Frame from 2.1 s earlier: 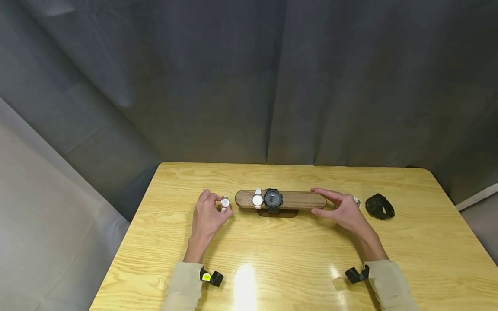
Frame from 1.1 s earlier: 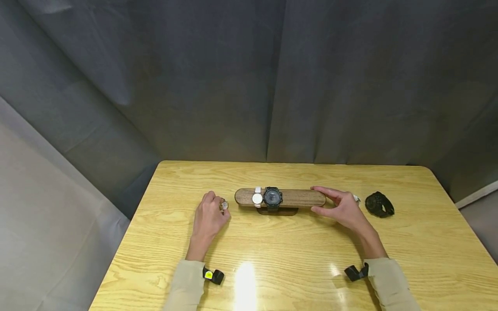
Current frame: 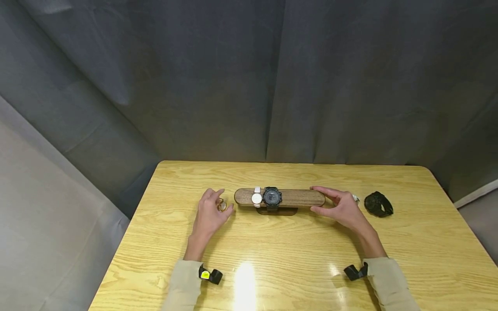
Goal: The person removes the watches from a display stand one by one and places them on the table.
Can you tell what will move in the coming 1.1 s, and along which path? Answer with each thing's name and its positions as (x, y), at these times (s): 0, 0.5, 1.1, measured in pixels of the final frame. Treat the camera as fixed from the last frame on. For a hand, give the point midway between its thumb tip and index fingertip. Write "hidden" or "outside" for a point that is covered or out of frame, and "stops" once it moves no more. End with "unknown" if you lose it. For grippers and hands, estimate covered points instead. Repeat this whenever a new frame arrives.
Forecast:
left hand: (236, 197) (246, 196) (260, 201)

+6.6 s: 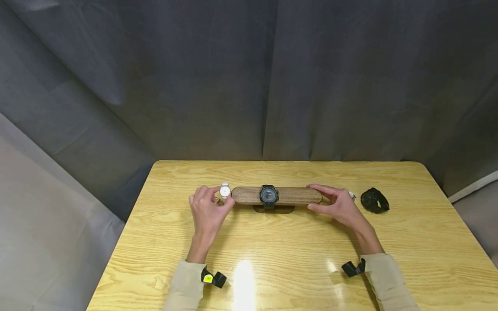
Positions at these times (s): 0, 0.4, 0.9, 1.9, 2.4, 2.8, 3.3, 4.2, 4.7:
white watch with white strap: (225, 192) (222, 190) (213, 190) (198, 194) (195, 198) (194, 198) (192, 199) (189, 201) (186, 201)
left hand: (233, 191) (230, 191) (221, 190) (208, 194) (205, 199) (204, 198) (200, 199) (197, 200) (206, 190)

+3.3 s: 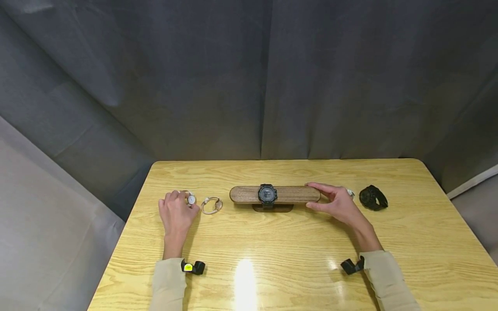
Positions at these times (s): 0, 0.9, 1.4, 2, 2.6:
white watch with white strap: (191, 200) (188, 201) (185, 201) (181, 201) (181, 201)
left hand: (199, 199) (196, 200) (205, 190) (235, 187) (269, 194)

